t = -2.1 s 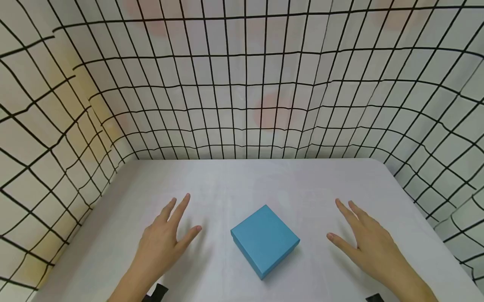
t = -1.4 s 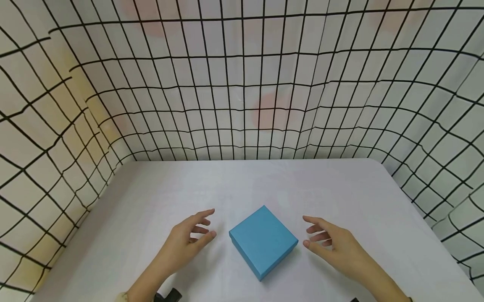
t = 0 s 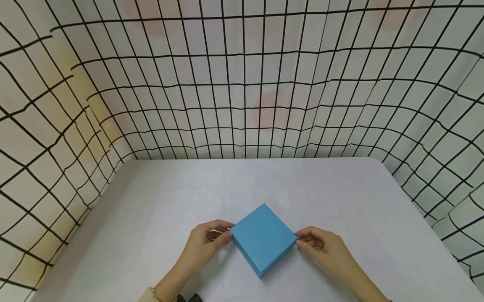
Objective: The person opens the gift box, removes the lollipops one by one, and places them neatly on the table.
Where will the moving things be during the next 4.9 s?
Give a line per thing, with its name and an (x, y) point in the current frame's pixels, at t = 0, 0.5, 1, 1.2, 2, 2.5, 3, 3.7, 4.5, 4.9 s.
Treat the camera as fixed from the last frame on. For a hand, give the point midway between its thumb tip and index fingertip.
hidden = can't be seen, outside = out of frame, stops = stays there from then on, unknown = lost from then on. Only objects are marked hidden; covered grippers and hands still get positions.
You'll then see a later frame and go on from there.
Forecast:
blue gift box lid: (263, 235) (264, 234) (264, 231) (263, 230) (247, 225) (222, 228) (200, 233) (175, 237) (163, 234) (163, 235)
left hand: (237, 230) (238, 229) (237, 228) (236, 227) (217, 221) (191, 221) (167, 222) (143, 227) (132, 230) (135, 231)
right hand: (297, 239) (298, 238) (298, 234) (298, 233) (284, 226) (263, 226) (243, 230) (216, 239) (201, 245) (201, 245)

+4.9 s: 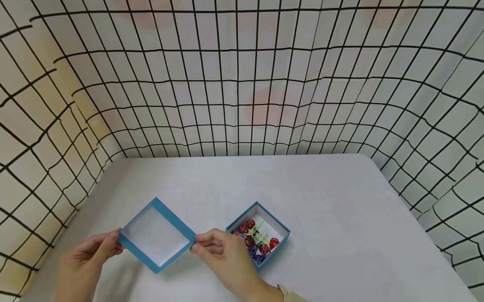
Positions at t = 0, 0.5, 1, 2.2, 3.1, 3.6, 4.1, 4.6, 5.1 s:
blue gift box lid: (157, 235) (160, 239) (165, 243) (168, 246) stops
left hand: (126, 231) (134, 235) (137, 242) (140, 246) (147, 234) (200, 232) (227, 225) (234, 228) (236, 228)
right hand: (196, 244) (197, 245) (199, 249) (201, 251) (212, 271) (253, 247) (273, 219) (272, 217) (267, 220)

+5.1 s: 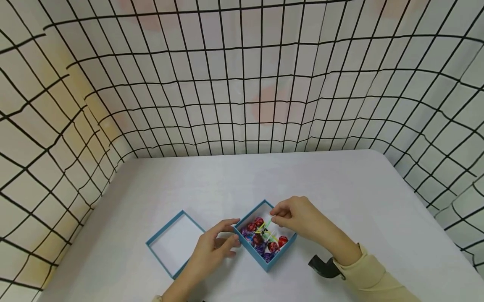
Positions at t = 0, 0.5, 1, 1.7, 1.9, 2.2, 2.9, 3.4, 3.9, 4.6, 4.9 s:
red lollipop with green stick: (261, 236) (261, 236) (262, 235) (265, 228) (269, 223) (274, 218) (296, 203) (305, 200) (310, 202) stops
right hand: (274, 219) (273, 220) (273, 223) (279, 218) (282, 215) (290, 209) (315, 196) (323, 195) (326, 200) stops

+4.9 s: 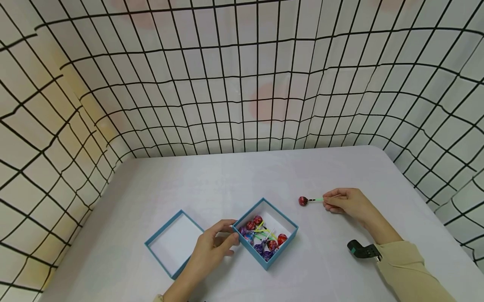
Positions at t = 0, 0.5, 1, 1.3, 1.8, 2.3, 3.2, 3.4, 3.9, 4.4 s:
right hand: (325, 198) (325, 198) (324, 196) (321, 193) (307, 194) (281, 212) (266, 231) stops

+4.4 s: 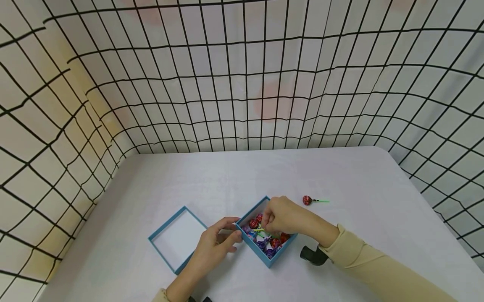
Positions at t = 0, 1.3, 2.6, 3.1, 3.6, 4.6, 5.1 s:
purple lollipop with yellow stick: (253, 230) (254, 229) (293, 208) (304, 204) (312, 207) (315, 211) (316, 212)
right hand: (269, 229) (268, 223) (314, 207) (326, 204) (332, 205) (333, 210) (333, 212)

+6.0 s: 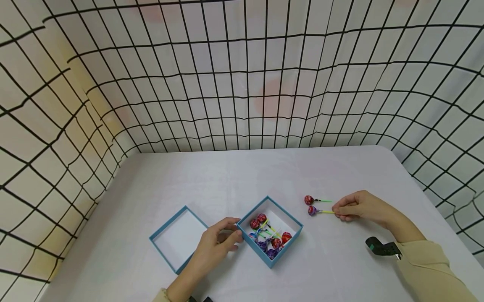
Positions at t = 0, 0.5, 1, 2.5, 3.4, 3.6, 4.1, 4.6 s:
right hand: (335, 211) (334, 205) (318, 196) (269, 223) (268, 224) (269, 223) (267, 221) (270, 217)

